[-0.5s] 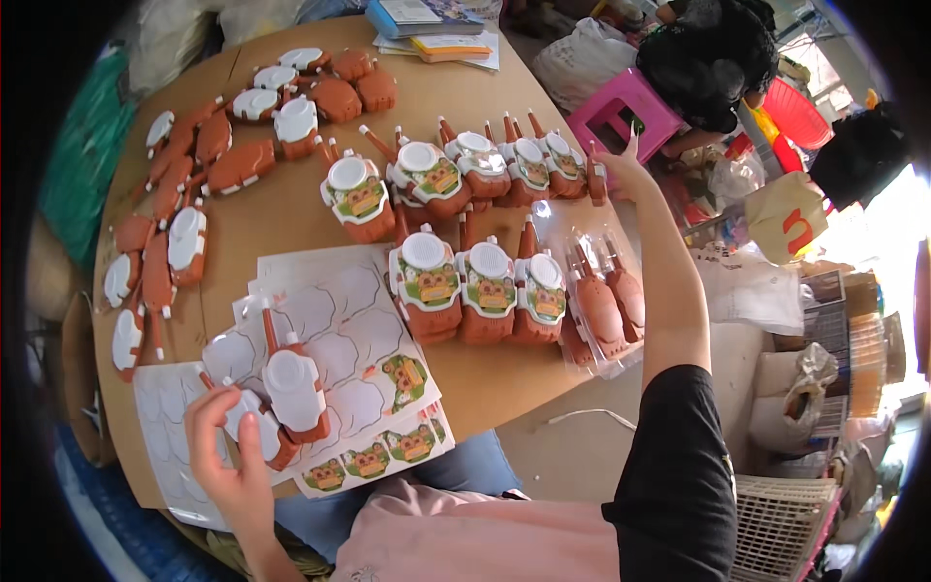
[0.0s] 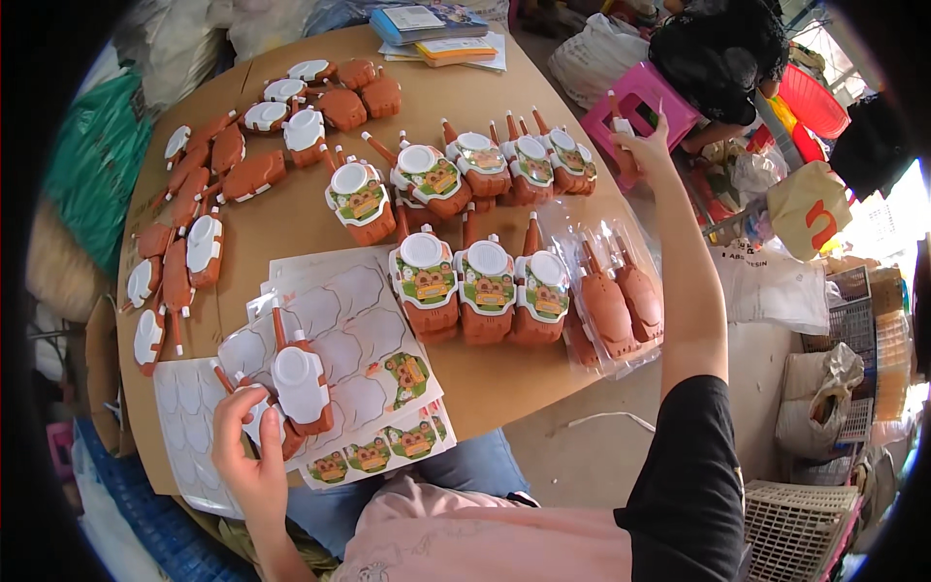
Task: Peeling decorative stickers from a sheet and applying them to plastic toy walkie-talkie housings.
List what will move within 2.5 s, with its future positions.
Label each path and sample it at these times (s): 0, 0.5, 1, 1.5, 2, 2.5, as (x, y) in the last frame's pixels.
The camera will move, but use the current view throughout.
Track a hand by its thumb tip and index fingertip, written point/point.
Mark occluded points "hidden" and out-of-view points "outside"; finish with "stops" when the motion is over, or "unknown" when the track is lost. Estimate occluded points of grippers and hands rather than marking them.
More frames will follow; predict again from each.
brown and white toy walkie-talkie: (623, 141) (591, 159) stops
green cartoon monkey sticker: (659, 111) (646, 114) (631, 118) (340, 438) (310, 444) (350, 378)
left hand: (269, 415)/(259, 398) (255, 431)/(247, 418) (267, 430)/(259, 414) (328, 455)/(318, 440) (304, 463)/(300, 473) (291, 425)/(256, 395)
right hand: (608, 141)/(658, 119) (585, 146)/(624, 123) (608, 127)/(624, 113) (374, 430)/(367, 416) (358, 436)/(363, 419) (366, 401)/(377, 398)

